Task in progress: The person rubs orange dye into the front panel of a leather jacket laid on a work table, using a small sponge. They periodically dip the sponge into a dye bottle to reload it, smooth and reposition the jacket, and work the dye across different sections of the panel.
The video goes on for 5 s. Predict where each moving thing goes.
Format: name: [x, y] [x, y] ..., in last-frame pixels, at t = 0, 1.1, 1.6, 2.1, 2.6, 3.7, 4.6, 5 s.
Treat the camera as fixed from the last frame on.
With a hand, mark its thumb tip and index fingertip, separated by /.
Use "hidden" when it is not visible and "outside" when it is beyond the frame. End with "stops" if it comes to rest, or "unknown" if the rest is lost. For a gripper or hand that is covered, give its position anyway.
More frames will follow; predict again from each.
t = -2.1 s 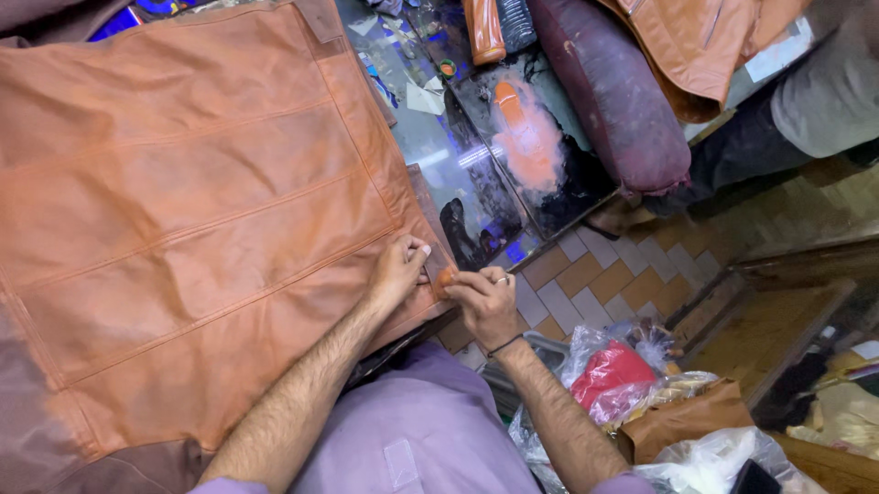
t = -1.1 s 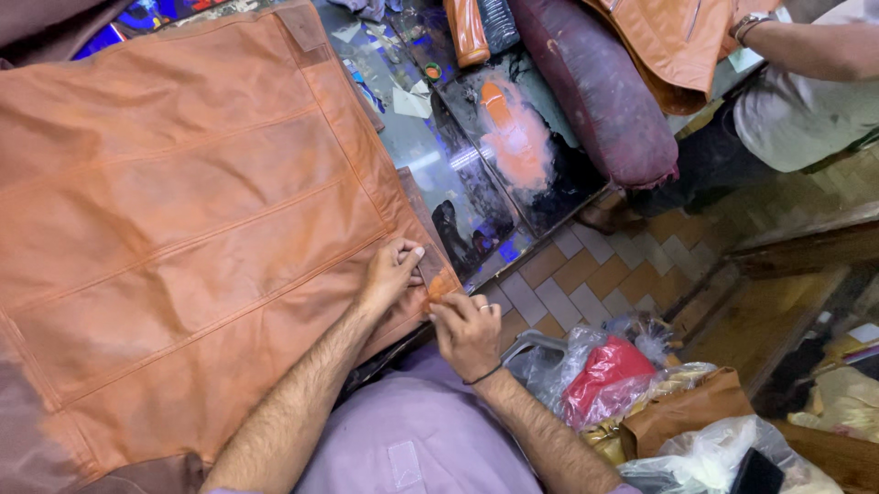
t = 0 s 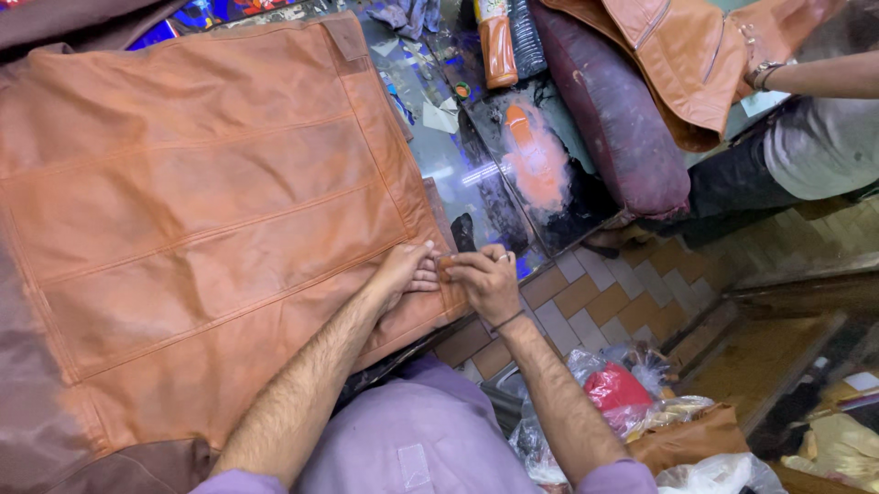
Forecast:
small orange sponge: [446, 265] [460, 266] [460, 279] [465, 252] [448, 251] [452, 249] [475, 288] [443, 269]
left hand: [428, 243]/[439, 257] [416, 233]/[439, 243] [417, 236]/[438, 241] [416, 238]/[437, 241] [412, 239]/[434, 241] stops
right hand: [457, 278]/[451, 277] [474, 279]/[464, 274] [467, 292]/[455, 286] [463, 274]/[456, 268] [451, 265]/[441, 258] [450, 267]/[445, 258] [469, 313]/[464, 302] [449, 288]/[443, 279]

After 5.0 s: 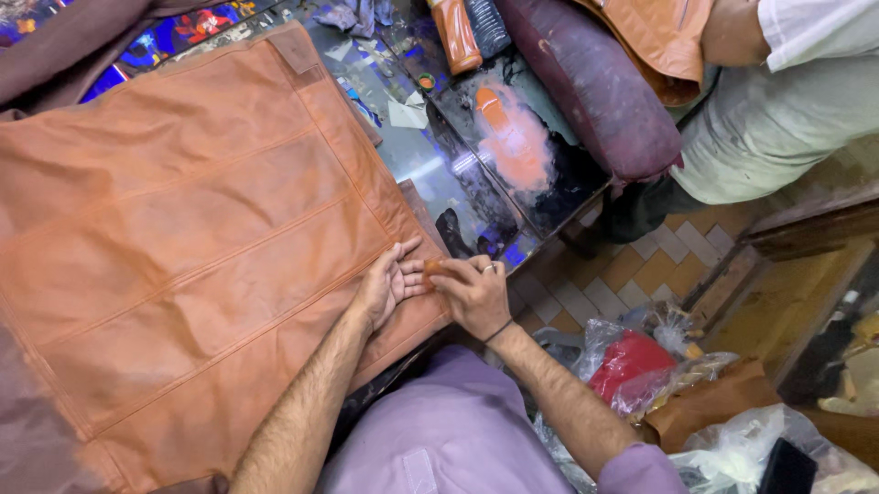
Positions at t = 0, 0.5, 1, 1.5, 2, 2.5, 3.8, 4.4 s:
orange and brown leather jacket: [151, 268] [184, 248] [219, 237] [234, 241] [249, 229] [256, 220] [253, 242] [245, 269]
small orange sponge: [435, 270] [490, 218] [517, 237] [522, 233] [515, 268] [508, 265] [526, 249] [545, 214]
left hand: [396, 244]/[421, 239] [466, 272]/[444, 238] [496, 275]/[461, 246] [495, 283]/[454, 259] [481, 287]/[421, 268] [476, 287]/[414, 269] [504, 280]/[456, 257] [512, 276]/[500, 243]
right hand: [444, 288]/[437, 280] [497, 232]/[496, 216] [527, 254]/[517, 243] [531, 248]/[525, 238] [529, 279]/[519, 277] [519, 277]/[516, 271] [541, 260]/[536, 248] [558, 225]/[555, 211]

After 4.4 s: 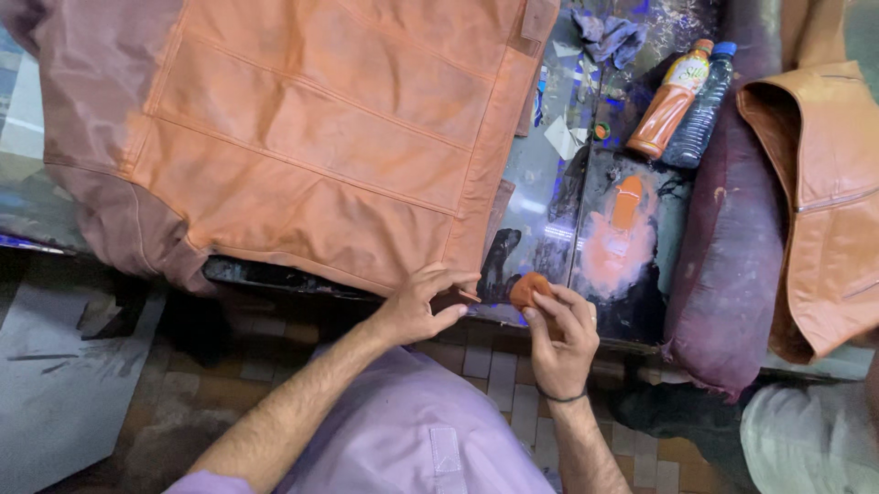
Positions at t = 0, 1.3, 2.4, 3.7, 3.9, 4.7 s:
orange and brown leather jacket: [282, 89] [223, 46] [218, 26] [253, 36] [262, 35] [286, 44]
small orange sponge: [529, 291] [422, 326] [445, 284] [449, 258] [410, 262] [604, 280]
left hand: [457, 309]/[474, 274] [441, 291]/[480, 292] [438, 274]/[483, 268] [391, 196]/[418, 220] [392, 199]/[420, 221] [362, 245]/[363, 228]
right hand: [529, 310]/[537, 296] [403, 330]/[403, 313] [420, 284]/[417, 264] [430, 262]/[431, 252] [408, 274]/[414, 264] [593, 283]/[609, 274]

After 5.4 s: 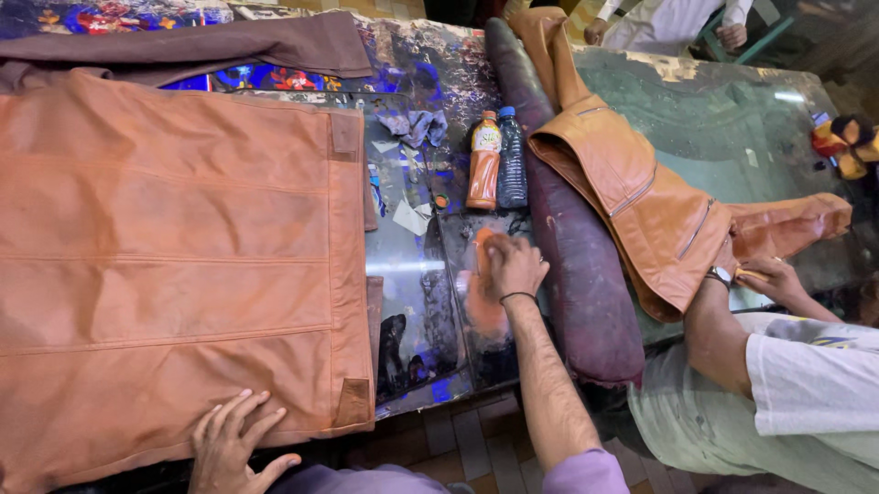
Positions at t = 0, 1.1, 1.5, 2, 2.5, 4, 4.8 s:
orange and brown leather jacket: [96, 261] [114, 298] [91, 284] [57, 290] outside outside [74, 293]
small orange sponge: [489, 250] [482, 298] [459, 301] stops
left hand: [296, 459]/[279, 408] [294, 458]/[297, 423] outside outside outside outside outside
right hand: [496, 250]/[500, 240] [475, 304]/[509, 281] [439, 351]/[464, 341] [382, 371]/[419, 357] [343, 400]/[395, 374] [329, 404]/[374, 357] [296, 234]/[342, 210]

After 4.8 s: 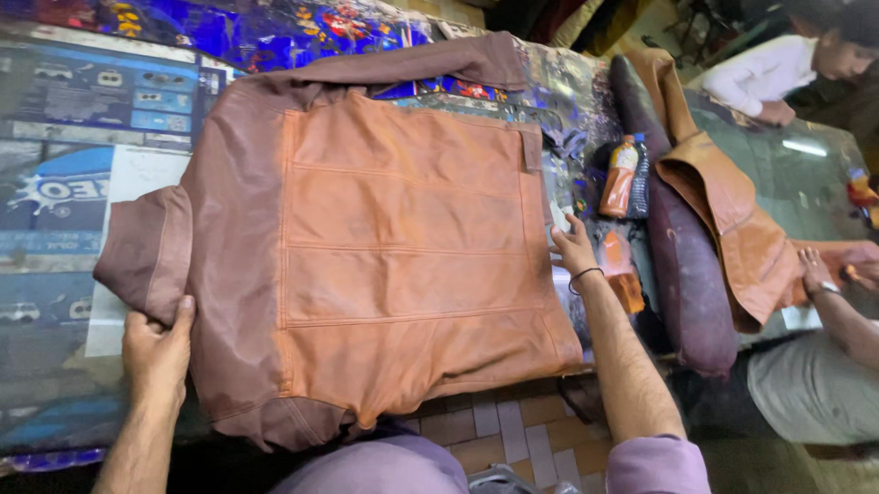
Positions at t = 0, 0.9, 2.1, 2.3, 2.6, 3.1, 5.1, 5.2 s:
orange and brown leather jacket: [378, 247] [420, 238] [420, 256] [417, 252] [413, 255] [418, 260] [411, 238] [398, 233]
left hand: [191, 301]/[169, 305] [237, 292]/[177, 290] [251, 106]/[270, 137] [261, 107]/[262, 127] [223, 129]/[194, 135] [313, 177]/[285, 128] [329, 182]/[296, 141] [318, 184]/[284, 143]
right hand: [548, 222]/[566, 207] [567, 209]/[593, 188] [550, 211]/[569, 190] [547, 211]/[566, 191] stops

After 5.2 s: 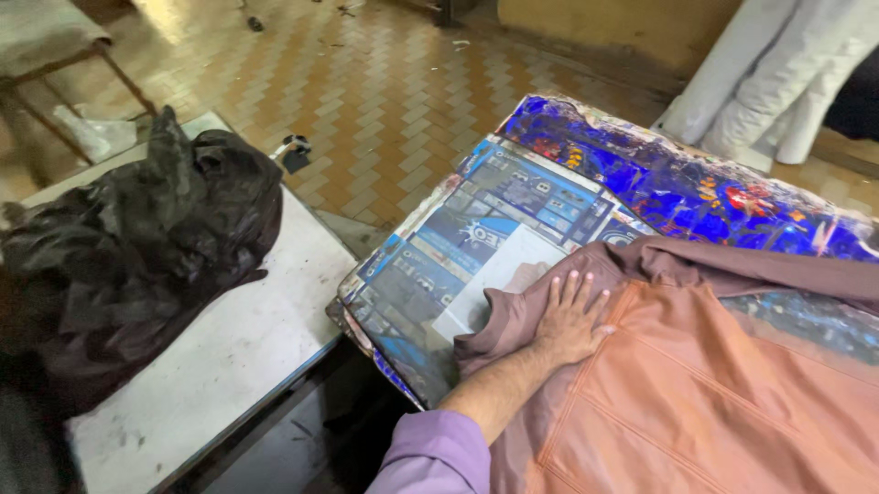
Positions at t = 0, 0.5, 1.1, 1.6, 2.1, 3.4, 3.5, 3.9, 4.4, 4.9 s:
orange and brown leather jacket: [680, 425] [651, 449] [622, 436] [651, 466] [655, 457] [611, 369] [611, 369] [611, 369] [621, 370] [624, 372]
small orange sponge: hidden outside outside outside outside [569, 246] [587, 250] [567, 267] [576, 243] [576, 258]
left hand: [622, 325]/[614, 278] [595, 321]/[598, 292] [557, 301]/[579, 267] [518, 458]/[548, 411] [516, 443]/[551, 407] [529, 281]/[581, 226] [530, 282]/[581, 228] [558, 254]/[585, 214] [578, 242]/[602, 217] [579, 244]/[601, 217]

